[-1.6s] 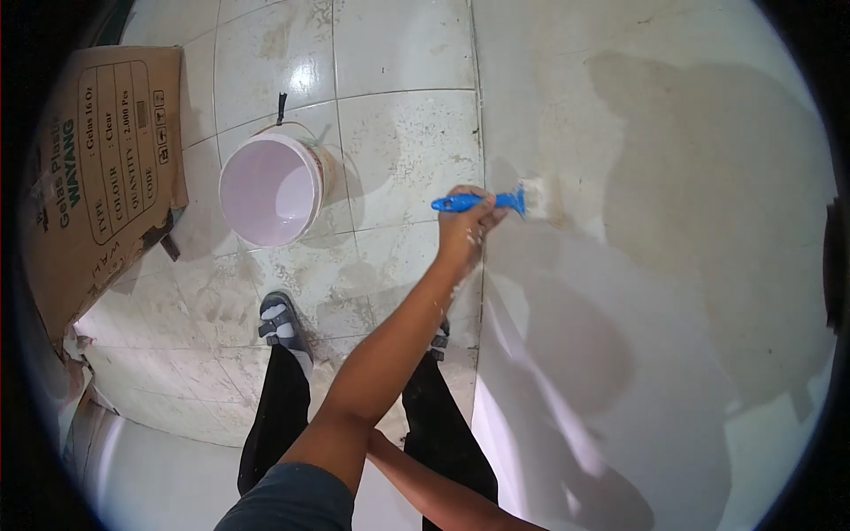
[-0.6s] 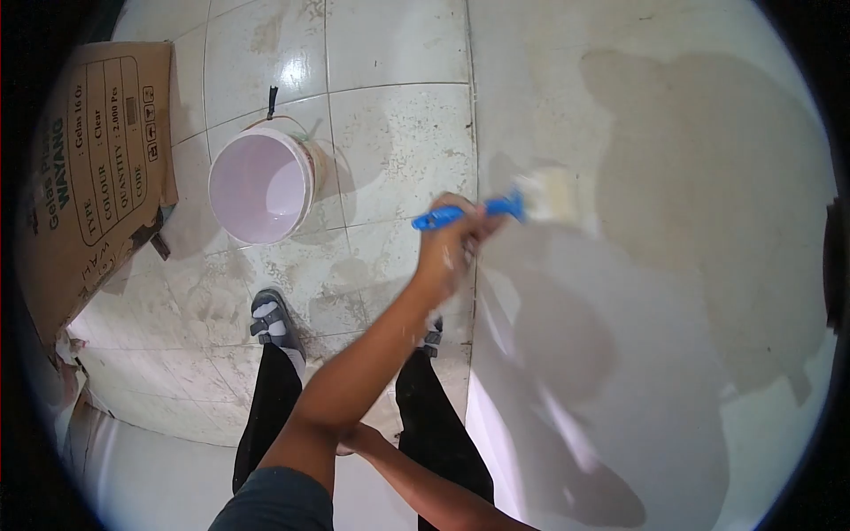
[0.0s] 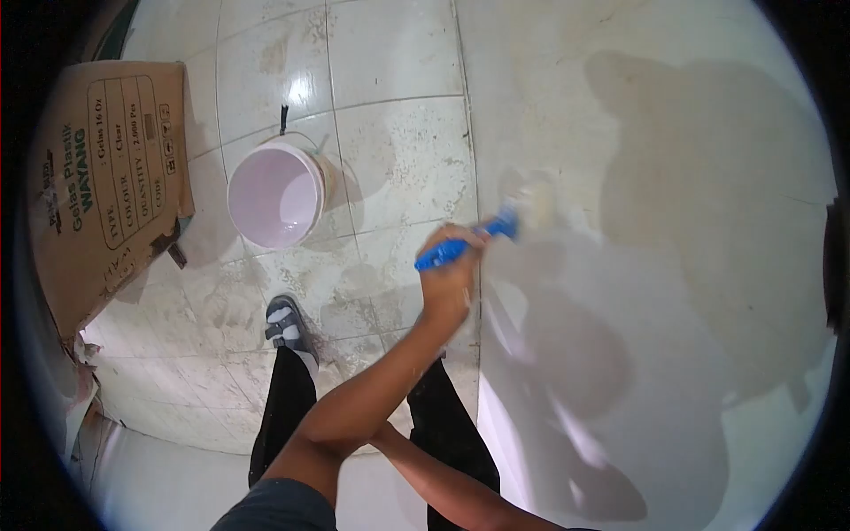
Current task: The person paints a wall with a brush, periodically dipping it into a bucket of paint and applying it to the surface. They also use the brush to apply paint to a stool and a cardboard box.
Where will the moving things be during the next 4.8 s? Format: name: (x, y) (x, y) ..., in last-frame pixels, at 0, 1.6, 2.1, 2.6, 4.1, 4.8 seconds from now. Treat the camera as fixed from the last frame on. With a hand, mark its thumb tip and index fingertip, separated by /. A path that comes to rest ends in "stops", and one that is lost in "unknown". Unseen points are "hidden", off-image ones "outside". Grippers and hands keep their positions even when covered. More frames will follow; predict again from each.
plastic paint bucket: (279, 195) hidden hidden hidden outside hidden

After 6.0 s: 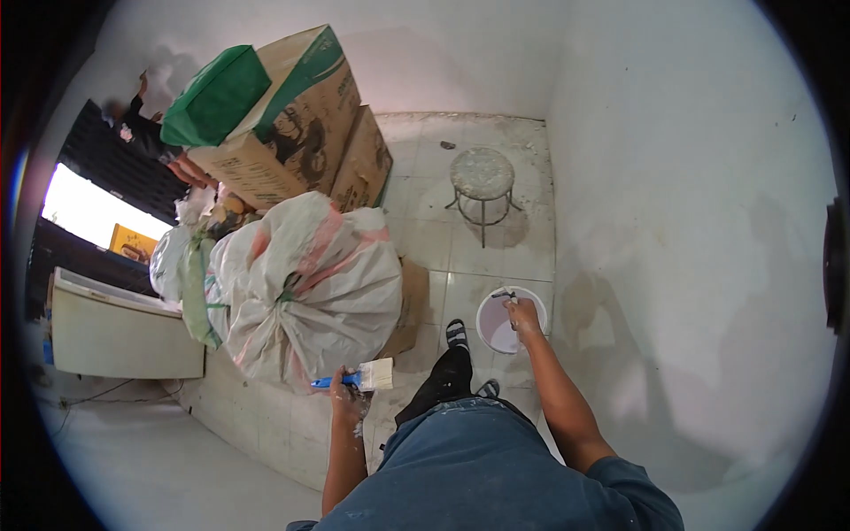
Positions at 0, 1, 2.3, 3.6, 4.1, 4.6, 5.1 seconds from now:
blue-handled paintbrush: (353, 380) (444, 235) (466, 257) (414, 277) (474, 192) (485, 201) (483, 201)
plastic paint bucket: (510, 320) (531, 266) (520, 241) (483, 211) (480, 225) stops
paint-spattered round metal stool: (482, 178) (482, 178) (482, 225) (496, 251) stops
left hand: (339, 364)/(348, 372) (451, 220)/(451, 219) (476, 246)/(472, 254) (415, 264)/(419, 270) (476, 191)/(471, 195) (484, 202)/(481, 200) (484, 200)/(479, 201)
right hand: (505, 301)/(509, 309) (531, 262)/(532, 271) (519, 236)/(523, 247) (509, 194)/(515, 197) (527, 255)/(522, 262) (538, 299)/(532, 306) (540, 298)/(535, 303)

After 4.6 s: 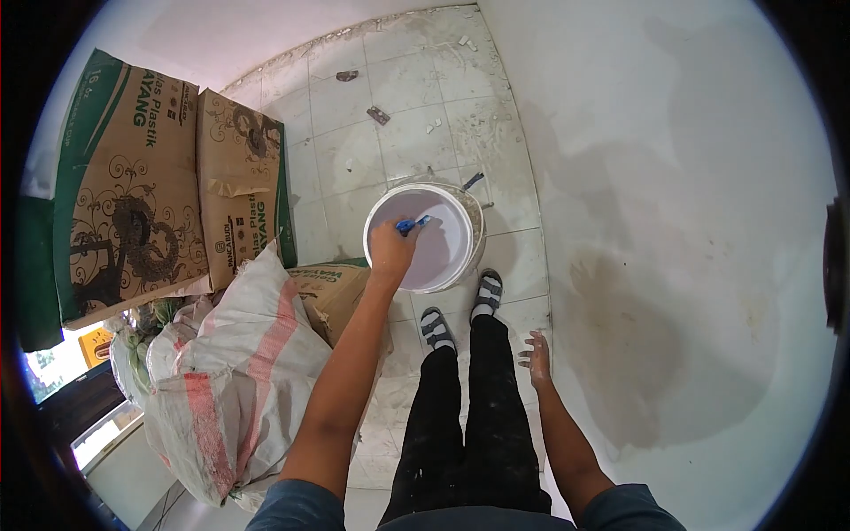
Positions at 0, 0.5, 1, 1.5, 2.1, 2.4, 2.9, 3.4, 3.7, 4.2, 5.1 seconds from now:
blue-handled paintbrush: (416, 223) (413, 218) (381, 248) (384, 280) (371, 288) (455, 355) (507, 293) (565, 267) (536, 251) (536, 251) (584, 258)
left hand: (415, 228)/(409, 221) (415, 218)/(406, 218) (357, 261)/(361, 256) (371, 304)/(366, 299) (359, 307)/(356, 299) (416, 362)/(427, 352) (506, 292)/(507, 288) (570, 265)/(566, 259) (547, 249)/(545, 248) (547, 250)/(545, 249) (592, 258)/(589, 258)
right hand: (539, 333)/(530, 332) (541, 328)/(533, 327) (549, 332)/(541, 332) (556, 351)/(548, 349) (548, 406)/(541, 400) (529, 409)/(523, 401) (495, 375)/(489, 374) (478, 386)/(473, 376) (490, 369)/(482, 365) (484, 380)/(479, 370) (485, 365)/(478, 362)

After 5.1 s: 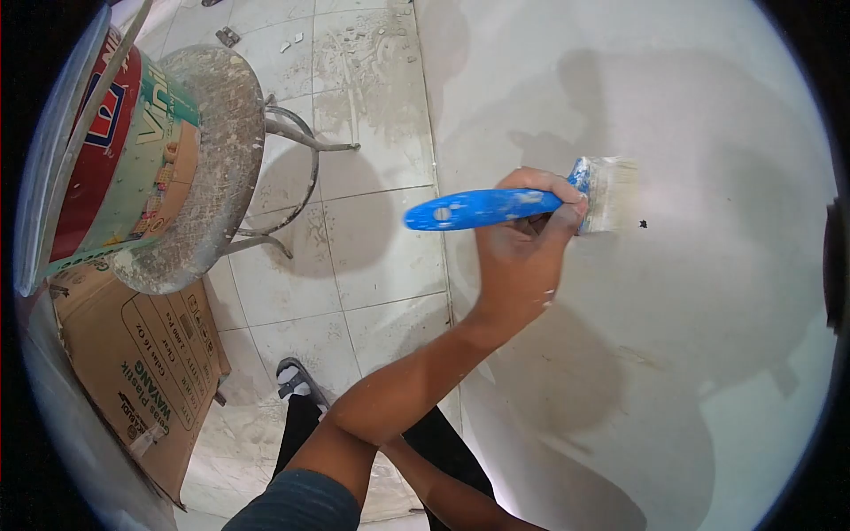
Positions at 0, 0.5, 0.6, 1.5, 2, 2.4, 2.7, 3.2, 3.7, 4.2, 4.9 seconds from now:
blue-handled paintbrush: (538, 202) (495, 225) (508, 233) (430, 235) (506, 274) (545, 245) (465, 209) (538, 243) (547, 236) (461, 276) (503, 310)
left hand: (561, 203)/(555, 199) (512, 218)/(509, 220) (535, 227)/(529, 232) (444, 235)/(445, 234) (527, 270)/(519, 276) (562, 233)/(563, 241) (490, 210)/(483, 211) (558, 243)/(544, 243) (572, 246)/(554, 245) (479, 275)/(472, 278) (518, 299)/(513, 303)
right hand: (330, 423)/(320, 413) (336, 416)/(325, 410) (337, 418)/(326, 413) (342, 444)/(339, 425) unknown

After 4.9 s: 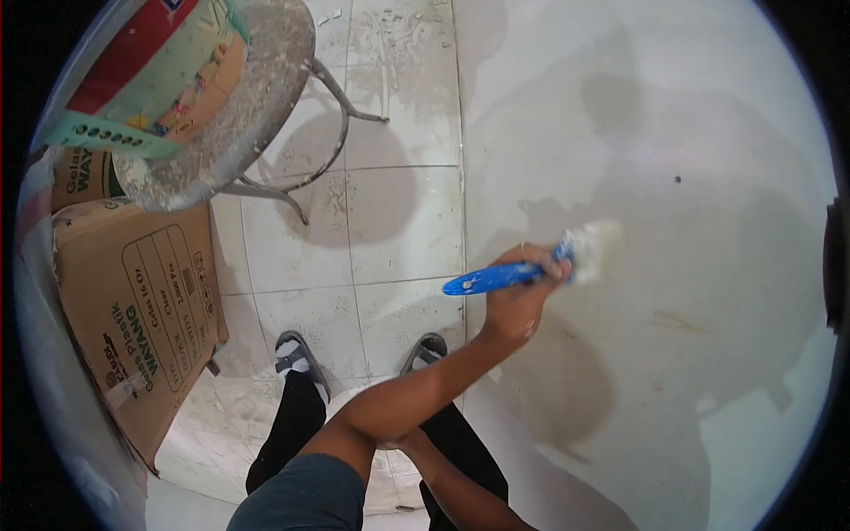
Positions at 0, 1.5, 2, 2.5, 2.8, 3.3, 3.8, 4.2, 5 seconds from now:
blue-handled paintbrush: (535, 268) (469, 194) (521, 152) (552, 212) (442, 231) hidden hidden hidden (385, 301)
left hand: (551, 258)/(547, 260) (485, 197)/(478, 200) (542, 155)/(531, 155) (562, 209)/(547, 209) (465, 226)/(462, 226) unknown
right hand: (358, 420)/(343, 418) (361, 421)/(361, 416) (345, 422)/(344, 406) (340, 422)/(339, 401) (345, 421)/(349, 410) (356, 465)/(349, 464) outside outside (364, 489)/(358, 482)

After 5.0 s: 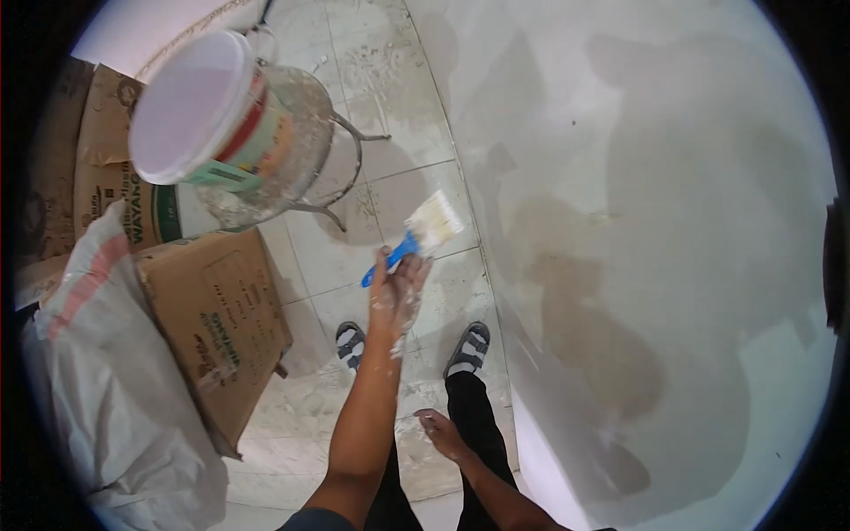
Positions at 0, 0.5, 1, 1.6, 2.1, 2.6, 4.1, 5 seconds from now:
blue-handled paintbrush: (409, 244) (462, 219) (472, 219) (476, 235) (526, 257) (542, 195) (522, 237) (491, 241)
left hand: (379, 251)/(396, 245) (461, 213)/(462, 212) (471, 212)/(471, 212) (478, 231)/(476, 233) (520, 250)/(515, 249) (542, 189)/(539, 188) (529, 229)/(528, 235) (491, 238)/(486, 237)
right hand: (422, 420)/(417, 418) (426, 401)/(418, 396) (424, 402)/(417, 397) (406, 423)/(402, 415) (408, 423)/(402, 419) (432, 417)/(423, 417) (436, 443)/(430, 443) (423, 442)/(423, 439)

